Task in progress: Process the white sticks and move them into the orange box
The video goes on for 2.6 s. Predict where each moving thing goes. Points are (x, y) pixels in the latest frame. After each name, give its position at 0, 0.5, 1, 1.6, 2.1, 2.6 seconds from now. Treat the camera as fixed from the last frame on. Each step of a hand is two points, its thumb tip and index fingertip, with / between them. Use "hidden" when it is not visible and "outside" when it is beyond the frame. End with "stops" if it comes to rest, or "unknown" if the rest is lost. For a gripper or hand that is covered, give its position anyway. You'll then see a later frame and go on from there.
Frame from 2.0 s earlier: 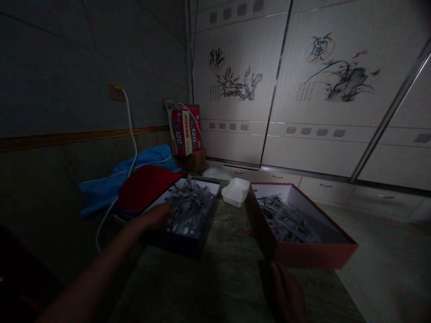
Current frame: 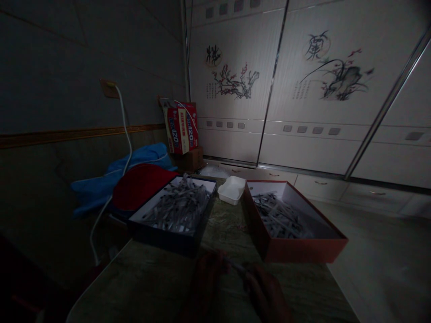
right hand: (247, 273)/(245, 284) (247, 272)/(245, 283) (246, 274)/(244, 281) (247, 273)/(243, 284) (249, 272)/(244, 276) (248, 269)/(244, 272)

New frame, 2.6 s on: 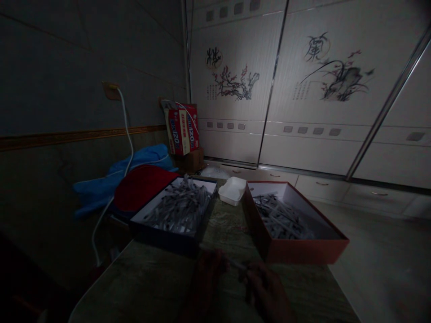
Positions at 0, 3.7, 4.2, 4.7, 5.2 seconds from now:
white stick: (236, 265) hidden (246, 274) (287, 232) hidden
left hand: (221, 252)/(221, 255) (212, 281)/(209, 293) (237, 286)/(232, 252) (218, 285)/(222, 269) (176, 207)/(181, 201)
right hand: (248, 270)/(245, 273) (269, 289)/(262, 281) (267, 280)/(259, 270) (292, 234)/(291, 229) (255, 269)/(251, 273)

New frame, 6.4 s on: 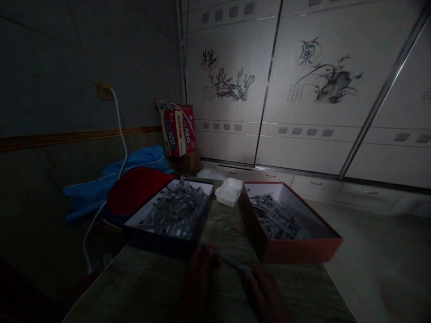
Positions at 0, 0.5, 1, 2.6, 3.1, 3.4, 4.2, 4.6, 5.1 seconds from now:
white stick: (228, 259) (226, 258) (230, 266) (219, 266) (220, 266) (222, 269) (234, 268) stops
left hand: (213, 247)/(215, 249) (229, 255)/(228, 253) (230, 257)/(228, 260) (215, 256)/(215, 258) (220, 256)/(220, 258) (224, 261)/(228, 263) (226, 259)/(231, 262) (226, 260)/(229, 263) (227, 260)/(227, 262)
right hand: (249, 290)/(244, 273) (241, 279)/(235, 284) (244, 280)/(242, 290) (257, 297)/(249, 285) (285, 221)/(287, 210) (261, 245)/(256, 247) (247, 269)/(243, 273) (247, 273)/(246, 288) (246, 272)/(245, 286)

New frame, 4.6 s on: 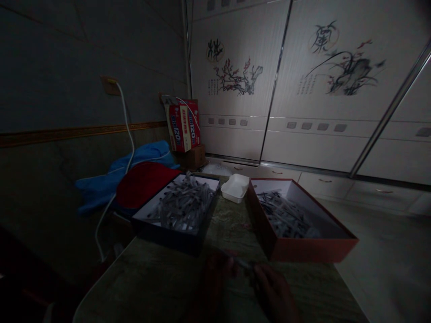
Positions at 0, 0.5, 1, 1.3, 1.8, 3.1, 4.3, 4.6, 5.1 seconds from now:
right hand: (254, 269)/(253, 283) (253, 268)/(252, 281) (252, 270)/(249, 267) (252, 269)/(248, 274) (250, 269)/(248, 264) (255, 270)/(250, 279) (252, 268)/(249, 279) (255, 266)/(252, 285) (266, 261)/(263, 262)

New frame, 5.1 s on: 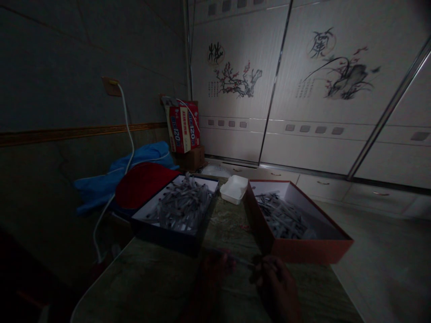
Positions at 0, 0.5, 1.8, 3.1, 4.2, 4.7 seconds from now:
left hand: (228, 254)/(227, 254) (227, 254)/(227, 254) (234, 265)/(237, 259) (179, 212)/(180, 213) (234, 271)/(240, 262) (234, 284)/(244, 283)

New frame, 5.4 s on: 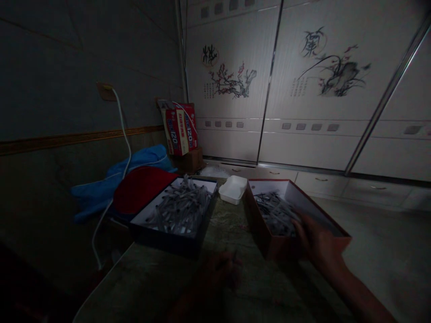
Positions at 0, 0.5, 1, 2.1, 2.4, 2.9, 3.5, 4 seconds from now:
white stick: (234, 266) (240, 267) (241, 269) (242, 267) stops
left hand: (236, 262)/(240, 265) (228, 254)/(228, 254) (231, 255)/(226, 256) (231, 253)/(230, 261) stops
right hand: (294, 226)/(291, 214) (257, 274)/(252, 283) (253, 279)/(250, 277) (256, 277)/(252, 280) (259, 275)/(252, 278) (258, 276)/(252, 277) (259, 276)/(252, 273) (257, 273)/(251, 282)

